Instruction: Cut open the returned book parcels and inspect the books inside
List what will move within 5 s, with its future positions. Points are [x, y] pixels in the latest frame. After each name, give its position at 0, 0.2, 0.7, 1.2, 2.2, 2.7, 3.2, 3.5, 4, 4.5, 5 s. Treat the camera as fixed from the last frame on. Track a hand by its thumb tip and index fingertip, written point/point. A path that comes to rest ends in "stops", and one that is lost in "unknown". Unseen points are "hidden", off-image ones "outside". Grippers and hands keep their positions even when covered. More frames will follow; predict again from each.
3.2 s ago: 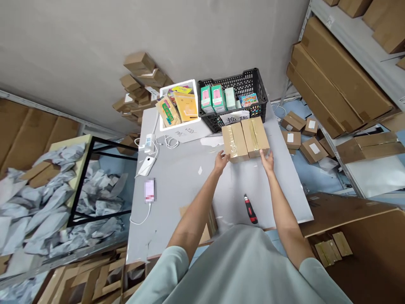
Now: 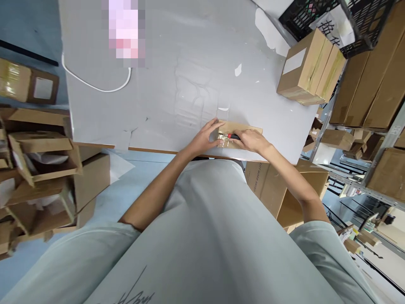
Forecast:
small taped cardboard parcel: [235, 135] [235, 135] [237, 134] [237, 133] [237, 136] [239, 134] [218, 136] [237, 137] [242, 142] [245, 141] [246, 141]
red and black utility knife: [235, 137] [236, 136] [235, 136] [235, 135] [273, 145] [288, 149] [254, 146] [268, 148] [267, 150] [247, 156] [238, 156]
left hand: [226, 141]/[224, 123] [226, 141]/[225, 122] [226, 140]/[225, 122] [226, 140]/[225, 122] [227, 140]/[226, 122] [224, 139]/[223, 121] [196, 137]/[195, 118] [218, 140]/[219, 122] [231, 140]/[232, 131] [232, 139]/[234, 134] [235, 139]/[234, 134]

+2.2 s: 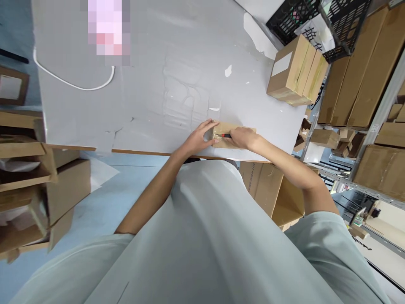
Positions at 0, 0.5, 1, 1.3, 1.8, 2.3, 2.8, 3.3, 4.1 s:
small taped cardboard parcel: [229, 136] [232, 135] [212, 137] [232, 139] [238, 144] stops
red and black utility knife: [264, 144] [280, 147] [246, 145] [259, 146] [258, 148] [238, 154] [229, 155] [228, 155] [226, 158]
left hand: [219, 140]/[218, 122] [216, 139]/[215, 121] [187, 138]/[185, 119] [209, 141]/[210, 123] [223, 139]/[223, 130] [224, 139]/[226, 134] [226, 138]/[226, 134] [224, 137]/[225, 134] [223, 136]/[224, 134]

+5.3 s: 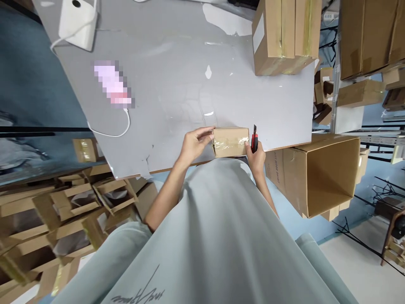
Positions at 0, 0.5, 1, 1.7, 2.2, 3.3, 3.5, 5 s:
red and black utility knife: [254, 141] [253, 137] [252, 149] [249, 149] [247, 146] [251, 154] [252, 156] [254, 154]
left hand: [216, 136]/[215, 129] [210, 136]/[214, 129] [243, 141]/[247, 137] [244, 141]/[247, 138] [244, 141]/[247, 138] [244, 141]/[247, 140] [244, 141]/[246, 139] [237, 141]/[238, 133]
right hand: [246, 143]/[249, 146] [246, 139]/[249, 138] [250, 151]/[251, 141] [248, 151]/[250, 142] [248, 153]/[251, 143] [251, 161]/[254, 152] [251, 162]/[253, 152] [253, 156]/[252, 148]

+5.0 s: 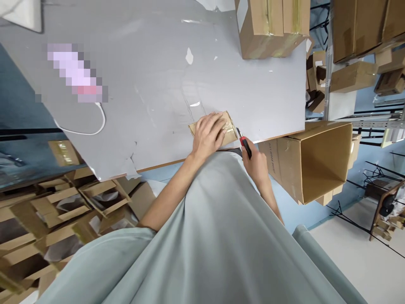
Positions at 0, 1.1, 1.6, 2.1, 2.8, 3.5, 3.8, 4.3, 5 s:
small taped cardboard parcel: [214, 131] [216, 125] [214, 121] [212, 122] [215, 123] [208, 124] [196, 127] [215, 125] [220, 123]
red and black utility knife: [245, 144] hidden [211, 129] [208, 127] [227, 122] [242, 127] [237, 130] [245, 121] [246, 123]
left hand: [225, 132]/[227, 122] [201, 136]/[192, 122] [197, 131]/[193, 119] [197, 132]/[195, 120] [196, 135]/[195, 121] [183, 134]/[181, 122] [170, 136]/[167, 125] unknown

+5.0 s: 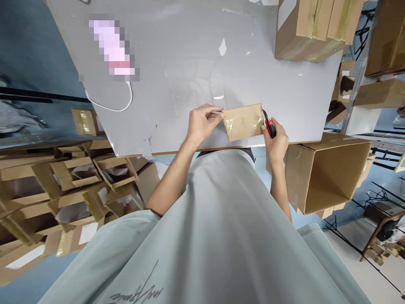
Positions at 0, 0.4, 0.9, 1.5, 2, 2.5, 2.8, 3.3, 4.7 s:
red and black utility knife: [270, 126] [238, 135] [234, 134] [229, 132] [230, 138] [255, 145] [270, 141] [262, 128] [258, 132]
left hand: [223, 115]/[224, 111] [223, 115]/[225, 111] [226, 115]/[225, 111] [225, 115]/[224, 113] [224, 115]/[224, 113] [230, 116]/[230, 109] [258, 134]/[261, 127] [260, 139]/[262, 126] [257, 140]/[260, 130]
right hand: [258, 126]/[265, 119] [232, 139]/[235, 124] [233, 138]/[232, 125] [232, 140]/[232, 128] [234, 147]/[232, 134] [254, 150]/[256, 137] [269, 144]/[271, 132] [261, 134]/[266, 119] [255, 134]/[261, 124]

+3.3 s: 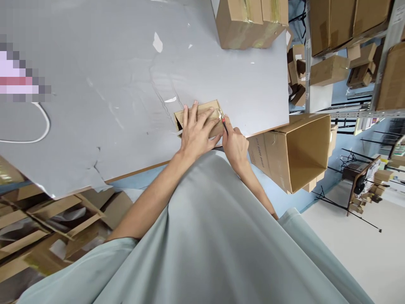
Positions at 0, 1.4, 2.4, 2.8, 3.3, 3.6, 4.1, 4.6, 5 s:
red and black utility knife: [224, 122] [222, 127] [227, 132] [227, 128] [225, 126] [227, 130] [226, 129] [233, 131] [230, 123]
left hand: [225, 134]/[223, 121] [222, 136]/[223, 125] [222, 135]/[220, 125] [220, 133]/[217, 121] [219, 135]/[214, 123] [221, 136]/[213, 124] [224, 137]/[214, 124] [223, 135]/[216, 122] [222, 133]/[219, 121]
right hand: [224, 129]/[226, 112] [217, 130]/[223, 119] [224, 134]/[226, 123] [224, 127]/[222, 118] [224, 128]/[222, 122] [227, 132]/[225, 124] [225, 130]/[222, 126] [225, 123]/[219, 128] [226, 124]/[224, 116]

